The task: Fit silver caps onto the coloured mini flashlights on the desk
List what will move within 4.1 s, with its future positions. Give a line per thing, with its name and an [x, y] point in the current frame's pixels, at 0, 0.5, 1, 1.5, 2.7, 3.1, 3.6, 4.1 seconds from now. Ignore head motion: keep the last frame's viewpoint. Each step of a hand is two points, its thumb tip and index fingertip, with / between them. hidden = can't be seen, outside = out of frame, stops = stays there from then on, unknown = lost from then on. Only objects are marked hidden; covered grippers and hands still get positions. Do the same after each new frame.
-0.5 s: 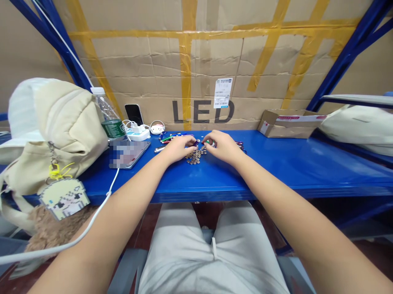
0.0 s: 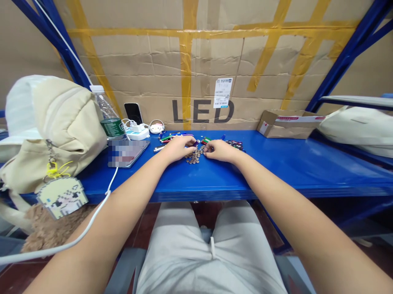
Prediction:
right hand: [208, 154]/[205, 155] [204, 153]/[205, 154] [204, 147]/[204, 147] [202, 142]/[201, 144] [202, 147]/[200, 149] [206, 150]/[202, 150] [207, 153]/[206, 154] [207, 152]/[207, 153]

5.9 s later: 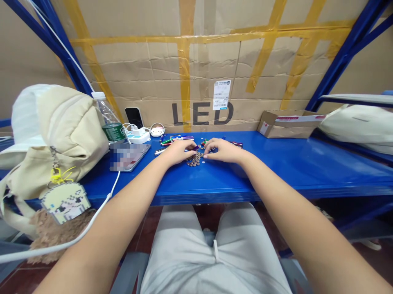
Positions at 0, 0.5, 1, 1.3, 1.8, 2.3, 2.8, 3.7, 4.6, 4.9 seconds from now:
silver flashlight cap: hidden hidden hidden hidden hidden hidden hidden hidden [227, 156] [217, 144]
right hand: [205, 157]/[205, 157] [203, 162]/[202, 161] [206, 159]/[207, 159] [205, 160]/[208, 159] [209, 159]/[208, 158] [207, 160]/[205, 160] [206, 158]/[206, 159] [202, 143]/[201, 145] [228, 159]/[226, 158] [217, 145]/[216, 146]

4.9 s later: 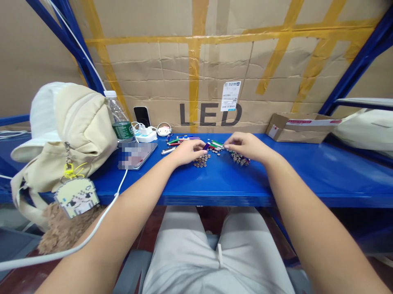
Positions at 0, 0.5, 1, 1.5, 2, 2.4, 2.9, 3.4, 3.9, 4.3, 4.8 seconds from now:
purple mini flashlight: [205, 147] [208, 144] [209, 142] [205, 144] [204, 146] [208, 145] [194, 138] [188, 141] hidden hidden hidden
silver flashlight cap: [225, 146] [214, 139] [214, 142] [211, 144] [211, 146] [211, 145] hidden hidden hidden hidden hidden
left hand: [208, 153]/[207, 149] [209, 149]/[212, 145] [205, 141]/[210, 140] [206, 147]/[209, 142] [203, 150]/[208, 144] [206, 146]/[209, 142] [197, 138]/[197, 131] [184, 145]/[181, 143] [192, 142]/[193, 135] [200, 147]/[203, 143] [205, 147]/[208, 142]
right hand: [225, 147]/[224, 148] [215, 139]/[216, 141] [212, 139]/[221, 145] [212, 141]/[217, 148] [211, 146]/[216, 154] [212, 143]/[215, 154] [220, 137]/[223, 146] [223, 144]/[223, 143] [209, 157]/[208, 155] [210, 146]/[208, 147] [212, 140]/[207, 140]

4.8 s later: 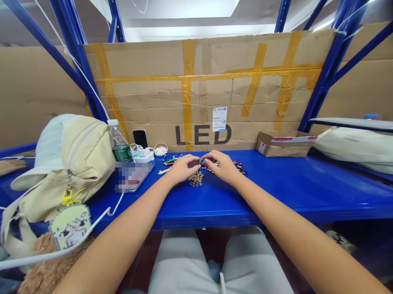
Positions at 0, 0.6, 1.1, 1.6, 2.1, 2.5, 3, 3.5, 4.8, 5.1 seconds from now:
right hand: [206, 159]/[202, 160] [211, 169]/[211, 169] [205, 165]/[202, 166] [211, 171]/[210, 168] [210, 167]/[211, 168] [206, 173]/[206, 173] [203, 164]/[202, 164] [203, 165]/[204, 165] [206, 165]/[205, 162] [206, 163]/[206, 161]

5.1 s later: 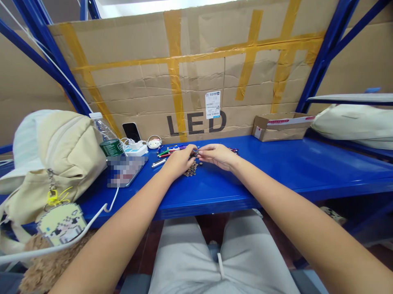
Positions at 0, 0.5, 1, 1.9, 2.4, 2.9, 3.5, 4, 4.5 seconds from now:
left hand: [194, 159]/[198, 150] [193, 156]/[199, 152] [194, 155]/[200, 153] [192, 157]/[196, 151] [193, 159]/[197, 154] [194, 159]/[196, 152] [196, 157]/[197, 152] [195, 155]/[192, 150] [192, 154]/[190, 145]
right hand: [199, 153]/[199, 151] [201, 155]/[198, 152] [200, 155]/[198, 153] [200, 154]/[200, 151] [200, 154]/[198, 151] [199, 153]/[193, 149] [198, 149]/[196, 150] [196, 152]/[191, 148] [204, 167]/[200, 166]

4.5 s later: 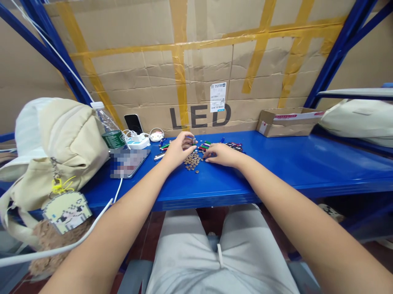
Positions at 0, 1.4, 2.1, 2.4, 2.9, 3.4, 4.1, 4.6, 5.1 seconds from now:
green mini flashlight: [192, 140] [191, 144] [194, 149] [194, 150] [196, 152] [199, 156] [194, 149] [199, 149] [196, 151]
silver flashlight cap: hidden hidden [223, 153] [214, 150] [202, 153] [203, 157] [202, 148] [202, 149] [202, 152]
left hand: [195, 148]/[194, 138] [196, 151]/[193, 141] [196, 151]/[196, 147] [197, 153]/[198, 149] [200, 155]/[203, 152] [202, 159]/[206, 156] [200, 150]/[202, 148] [201, 151]/[204, 149] [203, 154]/[202, 151]
right hand: [207, 160]/[203, 159] [213, 142]/[210, 141] [223, 154]/[227, 156] [214, 151]/[215, 151] [203, 154]/[201, 148] [201, 159]/[201, 146] [205, 149]/[204, 150] [202, 148]/[207, 156] [202, 151]/[204, 153]

